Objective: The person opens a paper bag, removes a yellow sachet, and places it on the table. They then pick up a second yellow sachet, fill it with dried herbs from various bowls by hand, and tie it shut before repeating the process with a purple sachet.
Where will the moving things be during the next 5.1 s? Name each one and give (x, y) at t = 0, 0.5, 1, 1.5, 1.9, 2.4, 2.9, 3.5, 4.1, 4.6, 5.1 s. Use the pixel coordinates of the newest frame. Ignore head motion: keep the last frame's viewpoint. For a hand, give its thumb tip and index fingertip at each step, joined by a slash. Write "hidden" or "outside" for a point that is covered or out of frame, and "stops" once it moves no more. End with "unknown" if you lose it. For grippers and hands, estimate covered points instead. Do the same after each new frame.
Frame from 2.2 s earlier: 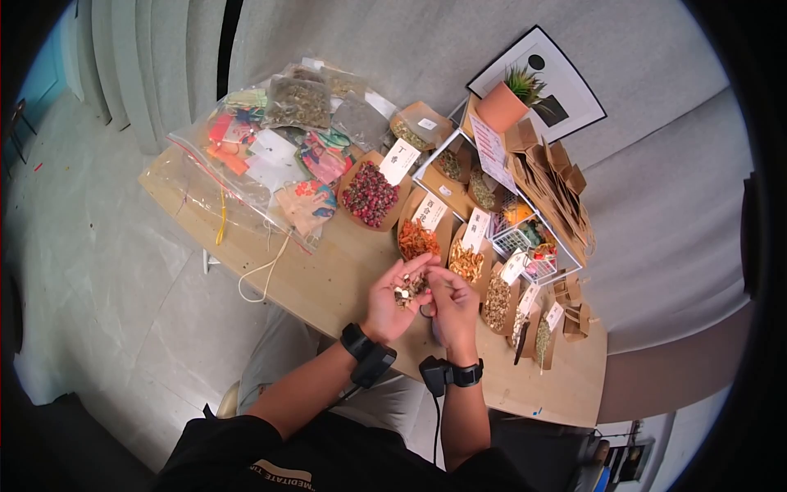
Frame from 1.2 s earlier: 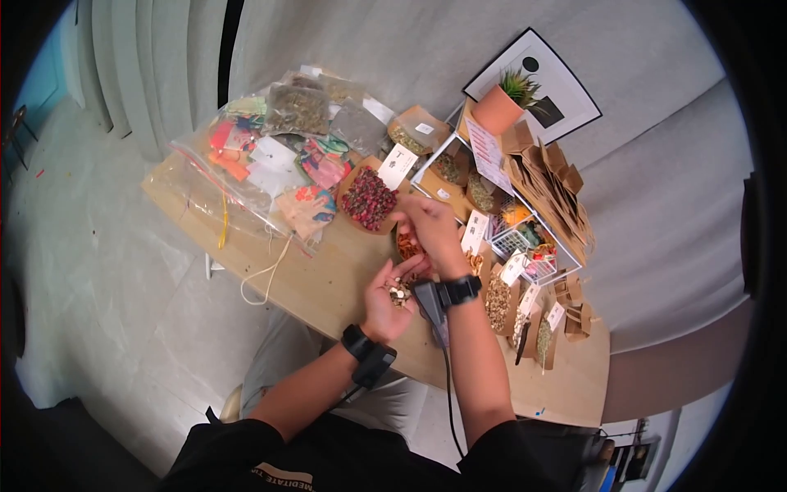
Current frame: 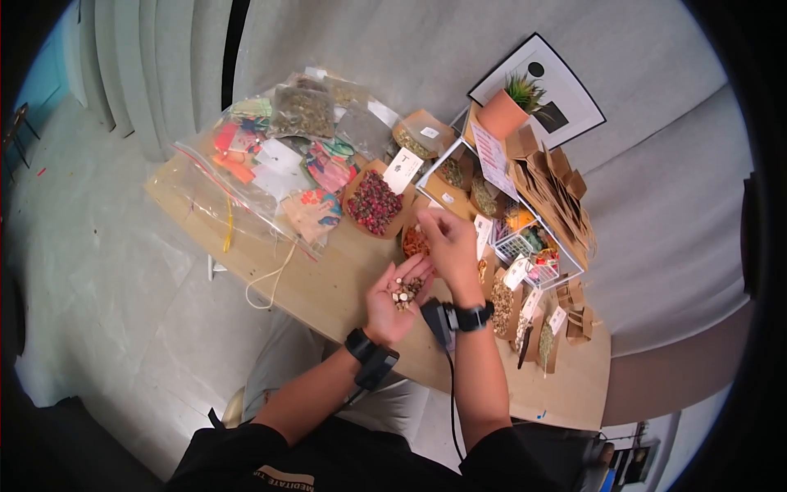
handful of mixed dried herbs: (405, 293) (412, 297) (411, 295) (407, 296) (418, 298) (472, 334) (475, 341) (480, 349) (480, 352) hidden hidden
left hand: (391, 263)/(421, 255) (402, 265)/(434, 259) (404, 267)/(434, 262) (400, 267)/(428, 262) (415, 271)/(442, 265) (476, 286)/(498, 293) (522, 327)/(517, 302) (494, 342)/(498, 336) (503, 339)/(504, 333) (461, 315)/(455, 317) (456, 324)/(451, 327)
right hand: (421, 220)/(419, 218) (418, 311)/(414, 301) (421, 303)/(424, 294) (428, 213)/(430, 200) (461, 322)/(460, 315) (485, 321)/(480, 304) (494, 332)/(491, 307) (502, 332)/(498, 308) (499, 337)/(495, 317) (546, 317)/(543, 327) (558, 290)/(550, 303)

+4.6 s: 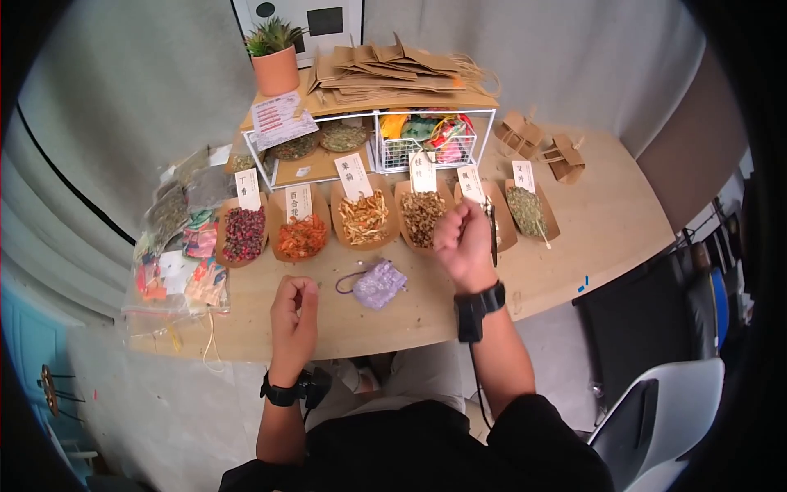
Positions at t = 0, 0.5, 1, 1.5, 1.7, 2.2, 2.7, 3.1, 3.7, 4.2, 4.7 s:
purple drawstring sachet: (380, 284) (380, 284) (380, 284) (380, 284) (380, 284) (384, 286) (326, 289) (342, 312) (309, 288) (308, 298) (305, 297)
handful of brown and white dried herbs: hidden hidden hidden hidden hidden hidden (320, 285) (333, 313) hidden hidden hidden
left hand: (313, 287)/(316, 291) (322, 296)/(325, 300) (333, 297)/(339, 303) (366, 297)/(370, 301) (381, 299)/(383, 300) (377, 311)/(359, 284) (340, 313)/(293, 293) (340, 334)/(308, 295) (307, 307)/(295, 295) (303, 309)/(285, 288) (299, 309)/(281, 286)
right hand: (463, 199)/(464, 214) (457, 159)/(457, 181) (422, 182)/(419, 195) (369, 292)/(368, 290) (387, 293)/(383, 292) (534, 198)/(538, 192) (394, 292)/(396, 292) (337, 329)/(336, 310) (425, 375)/(426, 371) (478, 441)/(486, 432) (473, 448)/(478, 443)

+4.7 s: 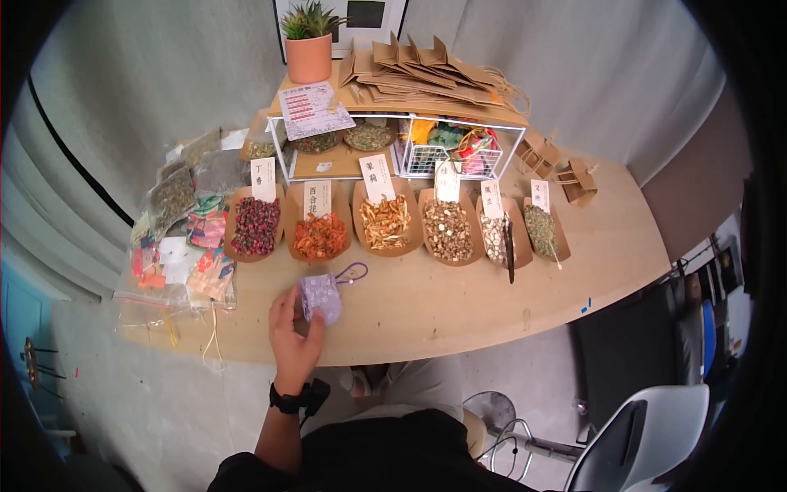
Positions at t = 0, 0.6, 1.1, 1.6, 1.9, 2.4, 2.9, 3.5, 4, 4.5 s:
purple drawstring sachet: (320, 299) (322, 301) (326, 325) (364, 341) (375, 340) (365, 333) (376, 321) (384, 342) (405, 297) (400, 294)
handful of brown and white dried herbs: hidden hidden (331, 319) (367, 334) (378, 340) hidden hidden (352, 322) (334, 320) (349, 333)
left hand: (316, 313)/(298, 287) (325, 313)/(298, 283) (319, 331)/(315, 309) (354, 347)/(336, 324) (387, 360)/(354, 329) (326, 304)/(354, 292) (353, 297)/(376, 289) (338, 295)/(359, 286) (315, 295)/(344, 274) (328, 302)/(363, 283)
right hand: (465, 457)/(471, 452) (463, 458)/(468, 455) (464, 455)/(468, 452) (439, 410)/(444, 404) (391, 367)/(385, 337) (388, 343)/(386, 331) (390, 320)/(399, 297) (390, 351)/(395, 332) (412, 311)/(424, 308) (359, 325)/(358, 312)

